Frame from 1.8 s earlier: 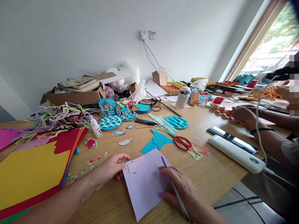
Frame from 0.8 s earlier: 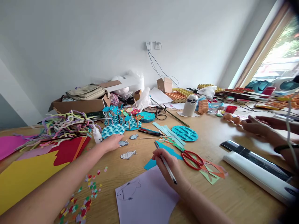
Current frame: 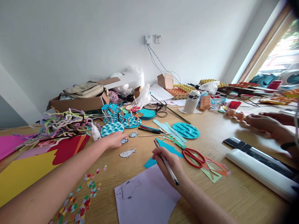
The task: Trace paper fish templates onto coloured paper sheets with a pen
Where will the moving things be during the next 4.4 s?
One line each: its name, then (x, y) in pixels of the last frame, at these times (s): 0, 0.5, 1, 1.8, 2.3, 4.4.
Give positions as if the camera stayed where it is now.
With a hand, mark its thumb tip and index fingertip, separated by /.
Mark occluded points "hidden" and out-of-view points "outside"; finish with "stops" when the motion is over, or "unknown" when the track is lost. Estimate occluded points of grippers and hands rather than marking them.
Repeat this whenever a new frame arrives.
clear pen with black cap: (166, 163) (165, 163) (164, 164) (163, 164) (176, 159) (205, 199)
large grey-white paper fish template: hidden hidden (122, 141) (122, 139) (138, 158) (172, 198)
left hand: (125, 143)/(126, 139) (129, 143)/(130, 139) (122, 144)/(122, 141) (122, 140)/(122, 137) (132, 158)/(133, 164) unknown
right hand: (157, 154)/(153, 156) (156, 155)/(153, 158) (155, 156)/(152, 158) (154, 156)/(152, 161) (160, 150)/(160, 150) (181, 184)/(182, 181)

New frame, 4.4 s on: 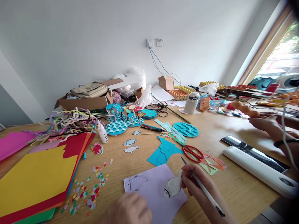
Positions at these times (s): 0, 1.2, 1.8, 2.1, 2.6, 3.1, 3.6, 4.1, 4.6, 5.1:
clear pen with black cap: (202, 186) (192, 192) (196, 189) (184, 172) (176, 174) (174, 183) (172, 185) (172, 185) (182, 190) (180, 186)
lilac paper sheet: (153, 195) (153, 195) (153, 195) (153, 195) (155, 193) (154, 201) (157, 209) (157, 211) stops
large grey-white paper fish template: (173, 186) (165, 193) (168, 187) (161, 173) (158, 174) (157, 182) (158, 184) stops
right hand: (181, 174)/(182, 172) (173, 182)/(174, 180) (177, 175)/(179, 176) (171, 166)/(172, 162) (169, 170)/(168, 165) (170, 177)/(166, 173) (172, 180)/(165, 176) (173, 181)/(167, 179) (179, 184)/(172, 182) (176, 180)/(169, 180)

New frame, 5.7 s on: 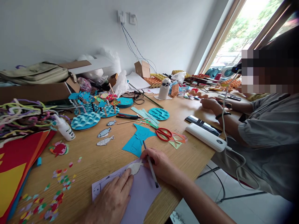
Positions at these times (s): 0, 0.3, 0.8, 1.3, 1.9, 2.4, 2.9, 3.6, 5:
clear pen with black cap: (151, 164) (151, 164) (162, 158) (145, 180) (145, 179) (145, 177) (144, 177) (143, 176) (152, 163)
lilac paper sheet: (131, 194) (131, 194) (131, 194) (131, 194) (122, 201) (123, 200) (121, 207) stops
left hand: (121, 190)/(135, 177) (121, 190)/(134, 177) (121, 190)/(133, 177) (121, 191)/(136, 174) (112, 177)/(125, 178) (117, 184)/(128, 182) (120, 181)/(131, 175) (120, 181)/(131, 176) (132, 170)/(135, 175)
right hand: (148, 163)/(142, 161) (148, 164)/(142, 161) (152, 154)/(152, 153) (141, 171)/(135, 178) (143, 172)/(136, 177) (141, 171)/(136, 175) (140, 169)/(136, 175) (139, 170)/(135, 174) (144, 172)/(141, 174)

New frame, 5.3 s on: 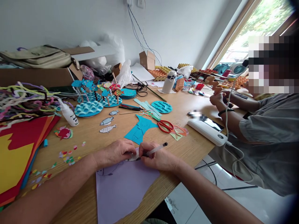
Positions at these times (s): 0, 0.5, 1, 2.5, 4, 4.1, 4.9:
clear pen with black cap: (152, 151) (153, 151) (153, 152) (153, 153) (148, 153) (148, 154) (148, 159)
right hand: (144, 159)/(141, 160) (144, 159)/(141, 160) (143, 159)/(141, 161) (143, 160)/(140, 161) (138, 160)/(136, 161) (137, 160)/(135, 161) (133, 162)/(133, 163)

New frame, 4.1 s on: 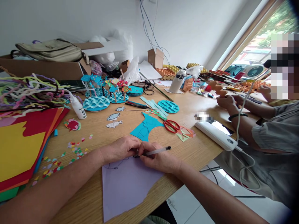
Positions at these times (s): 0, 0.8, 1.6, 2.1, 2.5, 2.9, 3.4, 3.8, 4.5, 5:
left hand: (139, 153)/(138, 158) (134, 153)/(138, 155) (134, 153)/(137, 155) (133, 152)/(138, 154) (133, 151)/(141, 154) (133, 151)/(142, 153) (133, 151)/(144, 152) (133, 151)/(138, 154) (133, 151)/(141, 152) (134, 151)/(137, 154)

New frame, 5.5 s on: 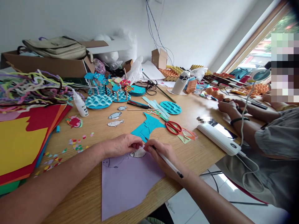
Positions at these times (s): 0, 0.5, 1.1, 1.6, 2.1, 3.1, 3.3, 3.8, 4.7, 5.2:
clear pen with black cap: (167, 161) (160, 160) (161, 162) (152, 143) (147, 145) (146, 145) (146, 146) (147, 145) (150, 142) (150, 143)
left hand: (134, 149)/(142, 151) (136, 171)/(143, 171) (138, 176)/(142, 160) (140, 176)/(141, 160) (139, 176)/(141, 162) (140, 177)/(141, 162) (139, 176)/(142, 162) (138, 175)/(141, 161) (139, 173)/(142, 160) (140, 172)/(143, 161)
right hand: (149, 147)/(145, 149) (145, 148)/(143, 150) (144, 149)/(142, 152) (141, 149)/(138, 148) (138, 153)/(136, 152) (137, 154)/(135, 153) (138, 153)/(135, 153) (139, 152)/(137, 152) (143, 149)/(141, 148) (142, 149)/(141, 149)

